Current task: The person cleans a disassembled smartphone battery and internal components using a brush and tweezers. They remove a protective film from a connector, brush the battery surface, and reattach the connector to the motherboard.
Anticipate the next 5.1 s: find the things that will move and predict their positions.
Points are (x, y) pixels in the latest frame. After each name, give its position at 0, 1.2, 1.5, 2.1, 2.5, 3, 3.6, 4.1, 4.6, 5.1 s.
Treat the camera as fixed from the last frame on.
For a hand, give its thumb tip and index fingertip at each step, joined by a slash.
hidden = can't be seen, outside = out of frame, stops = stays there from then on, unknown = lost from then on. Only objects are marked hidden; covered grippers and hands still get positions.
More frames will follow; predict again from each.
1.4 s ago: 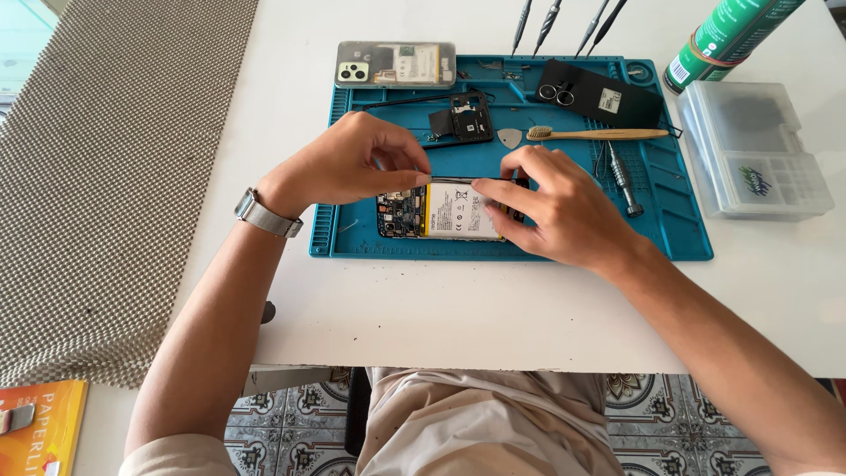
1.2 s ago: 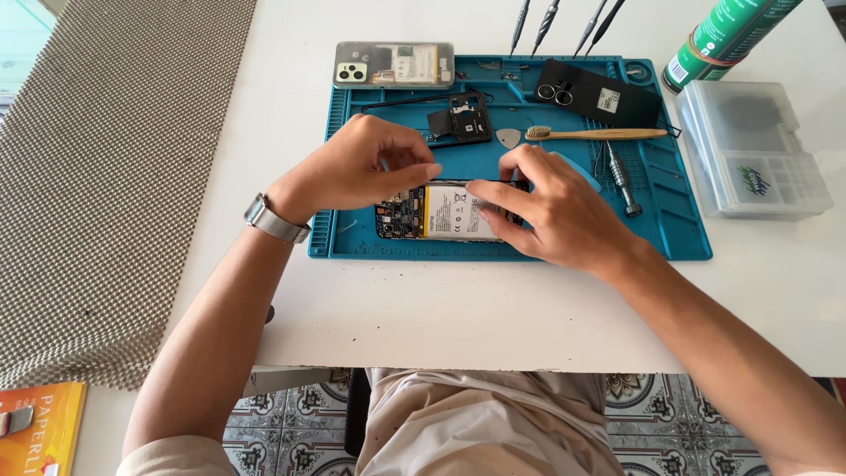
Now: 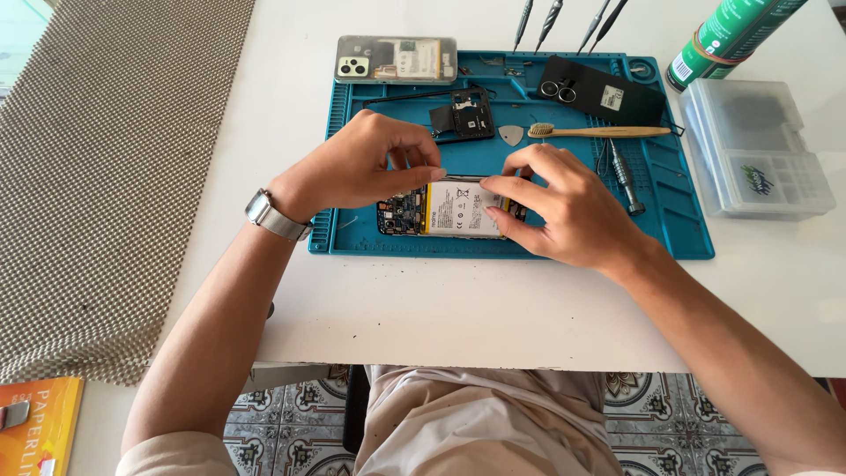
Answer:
left hand: (436, 176)/(435, 170) (465, 187)/(453, 177) (478, 183)/(461, 174) (480, 178)/(470, 166) (478, 181)/(476, 168) (482, 186)/(475, 166) (483, 185)/(478, 164) (482, 189)/(479, 167) (485, 193)/(478, 171) (486, 191)/(480, 176)
right hand: (493, 215)/(489, 186) (506, 198)/(503, 175) (507, 198)/(503, 175) (507, 197)/(503, 176) (505, 199)/(503, 183) (502, 204)/(499, 187) (509, 198)/(505, 185) (518, 195)/(515, 177) (509, 193)/(509, 181) (526, 182)/(516, 175)

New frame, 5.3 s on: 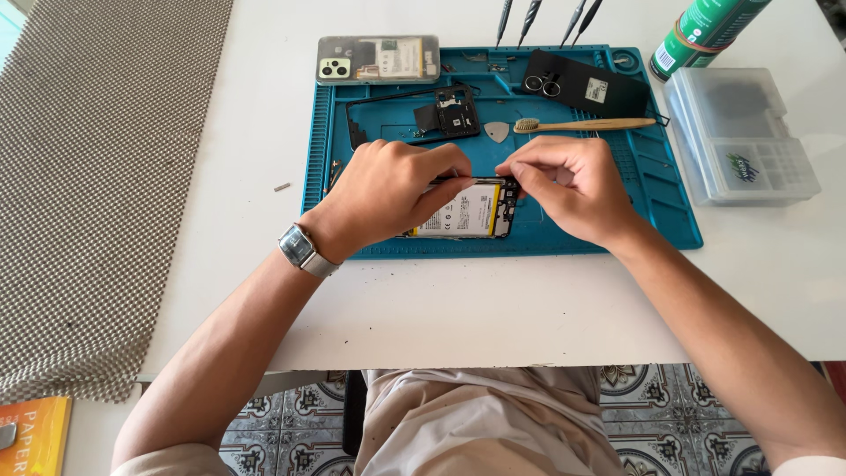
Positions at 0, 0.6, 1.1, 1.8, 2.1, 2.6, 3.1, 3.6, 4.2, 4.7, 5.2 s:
left hand: (468, 186)/(461, 174) (474, 179)/(461, 170) (470, 173)/(457, 166) (464, 173)/(454, 168) (465, 179)/(456, 165) (463, 181)/(459, 171) (467, 189)/(458, 179) (464, 196)/(462, 184) (447, 179)/(441, 174) (421, 174)/(426, 169) (424, 176)/(429, 172)
right hand: (516, 171)/(503, 173) (514, 176)/(500, 174) (512, 173)/(499, 171) (512, 172)/(497, 168) (511, 173)/(497, 168) (510, 174)/(496, 166) (493, 181)/(483, 172) (490, 186)/(488, 175) (484, 185)/(490, 179) stops

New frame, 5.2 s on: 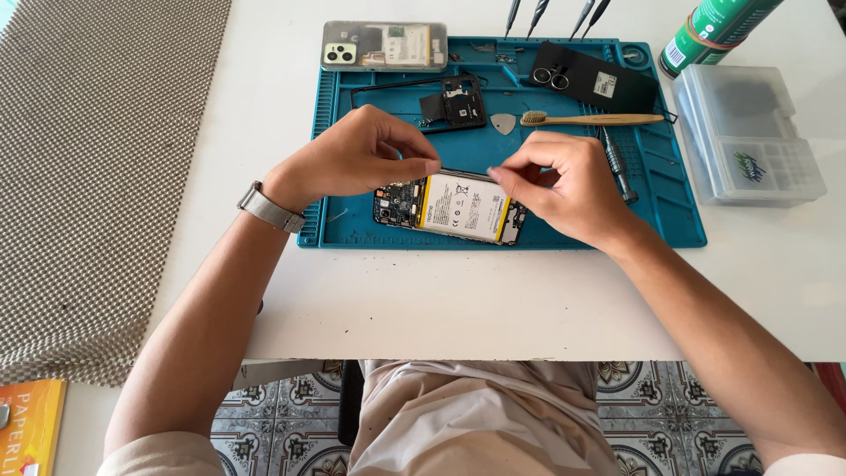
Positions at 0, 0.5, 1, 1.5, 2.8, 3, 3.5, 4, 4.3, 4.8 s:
opened smartphone with exposed battery: (449, 205) (449, 201) (452, 201) (467, 192) stops
bamboo toothbrush: (592, 119) (592, 119) (592, 119) (592, 119) (592, 119) (592, 119) (592, 119) (592, 119) (592, 121) (532, 156)
left hand: (432, 169)/(437, 165) (436, 187)/(437, 163) (418, 236)/(448, 153) (436, 226)/(448, 145) (428, 232)/(434, 154) (426, 230)/(432, 162) (449, 240)/(449, 164) (448, 238)/(441, 171) (442, 235)/(436, 166) (427, 239)/(435, 166)
right hand: (495, 177)/(501, 178) (511, 156)/(499, 164) (488, 197)/(492, 175) (486, 220)/(489, 189) (480, 199)/(483, 156) (476, 203)/(479, 165) (469, 201)/(476, 171) (493, 167)/(495, 143) (578, 134)/(574, 117) (513, 154)/(509, 148)

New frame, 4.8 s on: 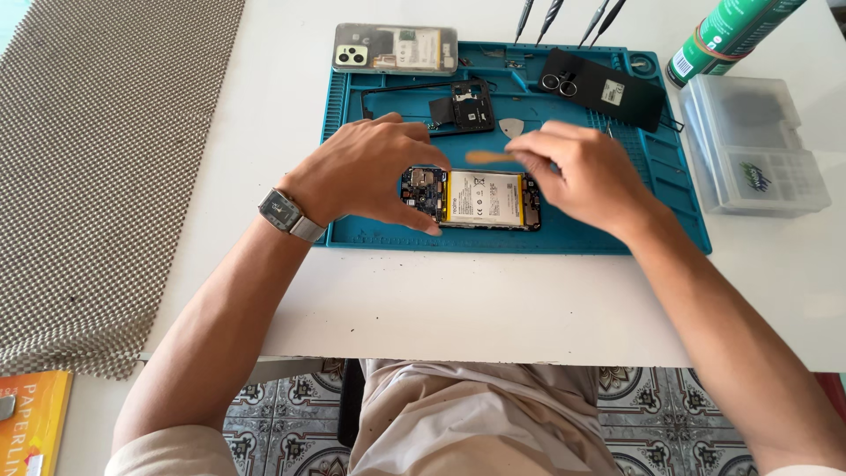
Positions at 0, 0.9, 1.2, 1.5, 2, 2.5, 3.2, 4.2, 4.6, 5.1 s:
bamboo toothbrush: (539, 159) (575, 140) (621, 126) (629, 130) stops
metal tweezers: (601, 149) (601, 149) (601, 149) (601, 149) (598, 142) (535, 151) (496, 168) stops
left hand: (432, 238)/(442, 166) (431, 242)/(425, 174) (437, 240)/(427, 173) (441, 209)/(425, 175) (425, 180)/(427, 169) (434, 179)/(443, 168) (439, 176)/(442, 169) (434, 172)/(433, 168) stops
right hand: (519, 156)/(515, 150) (551, 137)/(551, 136) (603, 125)/(604, 115) (601, 153)/(617, 151) (597, 160)/(612, 152) (533, 165)/(532, 151) (501, 179)/(497, 166) stops

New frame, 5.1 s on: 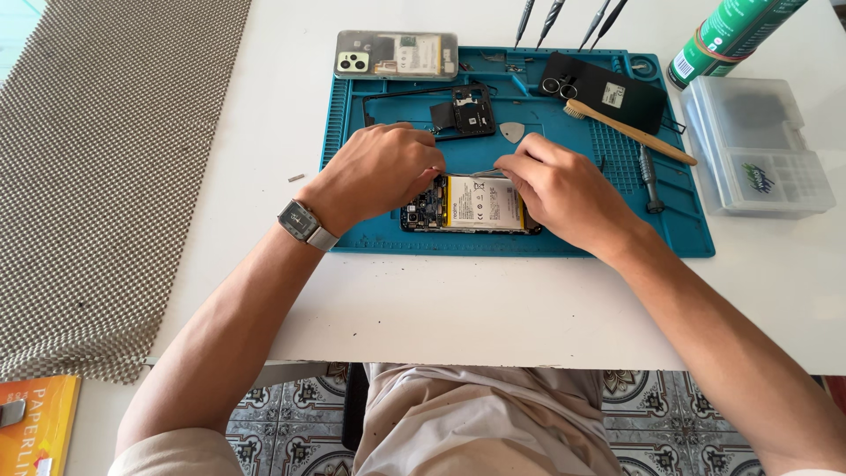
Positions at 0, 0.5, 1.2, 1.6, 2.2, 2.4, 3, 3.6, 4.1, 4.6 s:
metal tweezers: (498, 172) (499, 172) (497, 173) (495, 173) (492, 169) (485, 174) (480, 174) (473, 175) (470, 175) (478, 157)
left hand: (436, 172)/(432, 170) (450, 187)/(458, 168) (451, 192)/(448, 185) (450, 193)/(451, 181) (447, 201)/(449, 169) (447, 199)/(446, 172) (447, 200)/(445, 172) (450, 202)/(437, 173) (452, 205)/(431, 176) (442, 210)/(435, 174)
right hand: (510, 181)/(500, 166) (507, 181)/(500, 166) (514, 185)/(497, 166) (519, 183)/(496, 165) (521, 180)/(497, 160) (515, 183)/(490, 166) (509, 186)/(487, 168) (502, 182)/(482, 170) (499, 182)/(478, 168) (489, 163)/(485, 155)

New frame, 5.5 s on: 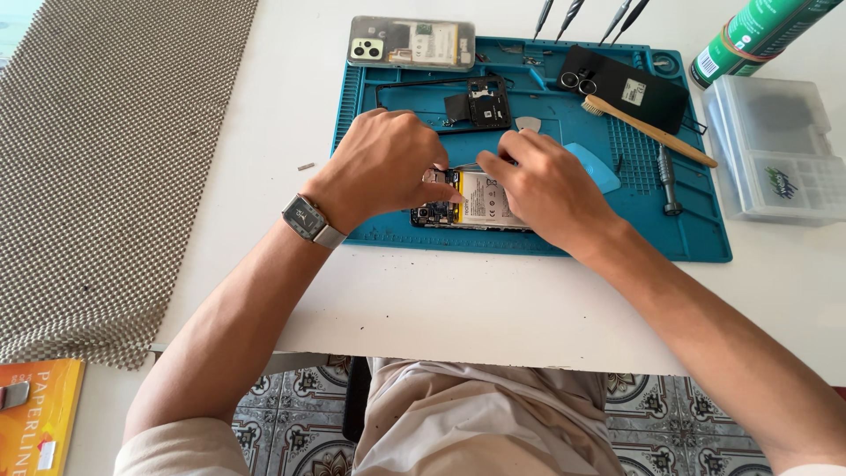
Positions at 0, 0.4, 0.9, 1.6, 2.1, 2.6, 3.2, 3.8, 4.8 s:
left hand: (454, 204)/(435, 171) (451, 203)/(435, 171) (450, 206)/(439, 169) (449, 207)/(437, 162) (448, 210)/(428, 177) (449, 212)/(441, 169) (451, 212)/(430, 179) (458, 213)/(432, 181) (440, 190)/(398, 176)

